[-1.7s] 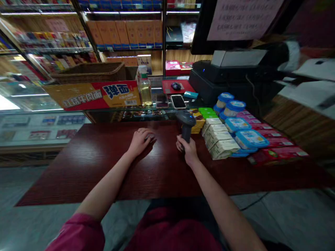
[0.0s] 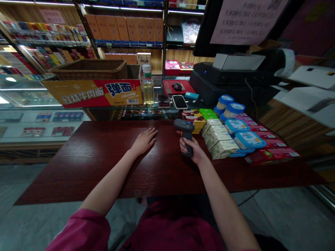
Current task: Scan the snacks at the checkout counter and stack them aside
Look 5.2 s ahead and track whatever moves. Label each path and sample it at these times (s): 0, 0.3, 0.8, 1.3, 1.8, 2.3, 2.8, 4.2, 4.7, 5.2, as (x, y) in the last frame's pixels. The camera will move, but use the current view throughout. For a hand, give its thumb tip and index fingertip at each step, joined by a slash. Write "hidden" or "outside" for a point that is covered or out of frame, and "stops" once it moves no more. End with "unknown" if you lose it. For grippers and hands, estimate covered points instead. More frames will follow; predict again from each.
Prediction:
dark handheld barcode scanner: (186, 132) (187, 132) (183, 132) (204, 143) (176, 132) (169, 135) (174, 136) (188, 137) (206, 149) (164, 137)
red and yellow snack packet: (192, 112) (192, 112) (192, 112) (196, 118) (158, 128) (156, 128) (135, 134) (107, 123) stops
red and yellow snack packet: hidden hidden hidden hidden hidden hidden hidden (190, 118) (193, 122) (151, 130)
left hand: (155, 139)/(158, 131) (155, 139)/(158, 132) (156, 138)/(158, 130) (184, 126)/(190, 119) (150, 126)/(152, 126) (149, 128)/(151, 129) (124, 137)/(127, 133) (146, 133)/(149, 122) (178, 124)/(183, 120) (145, 129)/(146, 129)
right hand: (183, 139)/(179, 134) (182, 139)/(179, 134) (176, 140)/(179, 137) (196, 151)/(198, 149) (170, 139)/(173, 136) (162, 143)/(165, 140) (168, 142)/(170, 139) (182, 143)/(183, 139) (201, 154)/(199, 149) (159, 142)/(162, 139)

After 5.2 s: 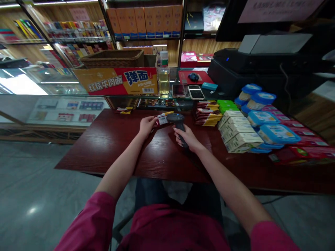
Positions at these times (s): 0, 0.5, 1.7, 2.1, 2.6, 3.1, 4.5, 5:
dark handheld barcode scanner: (178, 124) (178, 125) (180, 125) (181, 124) (215, 135) (212, 136) (168, 123) (165, 118)
red and yellow snack packet: (164, 118) (162, 116) (122, 111) (124, 109) (124, 109) (124, 109) hidden hidden
red and yellow snack packet: hidden hidden hidden hidden (209, 108) (191, 115) (127, 109) (124, 109)
left hand: (158, 118)/(159, 117) (155, 118)/(156, 116) (119, 118)/(122, 113) (120, 118)/(124, 110) (190, 120)/(198, 107) (181, 113)/(181, 115) (115, 112)/(121, 108) (114, 113)/(118, 107)
right hand: (173, 128)/(175, 127) (173, 129)/(174, 127) (175, 128)/(176, 129) (176, 128)/(177, 129) (208, 137)/(209, 135) (206, 138)/(204, 136) (164, 125)/(164, 125) (160, 120)/(164, 122)

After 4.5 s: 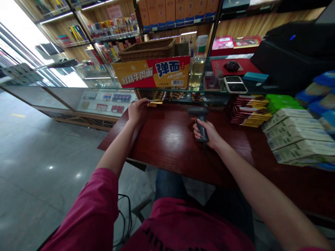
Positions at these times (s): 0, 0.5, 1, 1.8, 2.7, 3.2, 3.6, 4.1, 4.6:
dark handheld barcode scanner: (200, 119) (196, 113) (198, 112) (269, 132) (207, 122) (206, 119) (183, 113) (177, 113) (219, 117)
red and yellow snack packet: hidden hidden hidden (247, 110) (191, 111) (165, 101) (150, 101) stops
left hand: (145, 104)/(149, 101) (142, 106)/(147, 100) (148, 108)/(154, 100) (224, 111)/(230, 107) (184, 109)/(184, 114) (155, 102)/(160, 96) (142, 105)/(144, 102) (146, 110)/(151, 102) (185, 113)/(193, 99)
right hand: (196, 120)/(194, 120) (191, 115)/(194, 117) (192, 113)/(195, 115) (254, 131)/(257, 130) (201, 122)/(201, 124) (202, 120)/(201, 122) (179, 112)/(179, 115) (174, 111)/(174, 115) (213, 116)/(213, 118)

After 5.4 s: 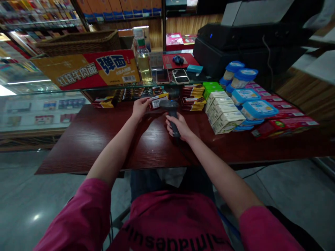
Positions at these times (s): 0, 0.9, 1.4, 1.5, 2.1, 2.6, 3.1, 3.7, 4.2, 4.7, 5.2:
dark handheld barcode scanner: (171, 112) (159, 115) (145, 111) (143, 111) (146, 111) (174, 107) (206, 114) (170, 115) (167, 111) (144, 112) (145, 113)
red and yellow snack packet: (159, 100) (143, 106) (102, 102) (103, 102) (102, 100) (102, 100) (102, 100) (102, 100) (102, 100) hidden hidden
red and yellow snack packet: hidden hidden hidden hidden hidden hidden (192, 100) (161, 108) (150, 109) (101, 99) (101, 98)
left hand: (152, 99)/(153, 99) (132, 107)/(135, 105) (91, 106)/(94, 102) (92, 108)/(95, 103) (101, 111)/(104, 101) (151, 105)/(157, 95) (179, 102)/(184, 99) (152, 105)/(154, 105) (141, 108)/(145, 106) (89, 104)/(94, 101) (101, 111)/(104, 101)
right hand: (166, 117)/(168, 115) (153, 121)/(157, 118) (138, 114)/(144, 114) (137, 114)/(142, 114) (140, 113)/(144, 113) (167, 110)/(171, 109) (199, 116)/(200, 114) (164, 118)/(168, 118) (162, 114)/(163, 114) (139, 114)/(142, 115) (140, 115)/(143, 117)

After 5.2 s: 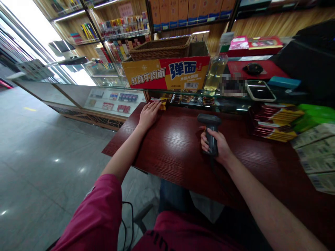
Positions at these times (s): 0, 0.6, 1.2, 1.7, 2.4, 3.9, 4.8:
dark handheld barcode scanner: (210, 128) (217, 128) (307, 156) (261, 148) (251, 147) (195, 127) (319, 163)
red and yellow snack packet: hidden hidden (272, 126) (234, 124) (222, 120) (160, 98) (161, 99)
left hand: (156, 112)/(162, 103) (161, 113)/(167, 103) (252, 134)/(269, 125) (222, 119)/(225, 118) (208, 117)/(211, 116) (153, 111)/(160, 101) (249, 134)/(260, 131)
right hand: (206, 129)/(203, 131) (213, 129)/(210, 129) (289, 157)/(287, 152) (252, 155)/(247, 149) (241, 153)/(237, 146) (189, 132)/(189, 129) (305, 164)/(296, 157)

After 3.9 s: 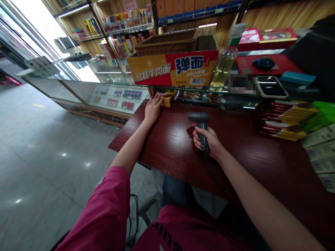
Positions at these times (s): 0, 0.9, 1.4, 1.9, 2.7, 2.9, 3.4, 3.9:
dark handheld barcode scanner: (201, 124) (333, 162) (270, 146) (262, 142) (231, 131) (215, 126) (194, 121) (195, 118)
red and yellow snack packet: hidden (282, 128) (245, 118) (235, 123) (196, 115) (173, 95) (163, 95) (166, 94)
left hand: (158, 107)/(165, 97) (257, 131)/(270, 129) (227, 114)/(228, 113) (221, 117)/(221, 116) (183, 113)/(186, 112) (159, 97)/(164, 93) (154, 101)/(159, 96) (162, 107)/(166, 96)
right hand: (195, 128)/(194, 126) (318, 163)/(308, 156) (260, 151)/(256, 144) (251, 145)/(250, 144) (223, 136)/(222, 132) (207, 130)/(206, 127) (188, 124)/(189, 123) (188, 122)/(189, 121)

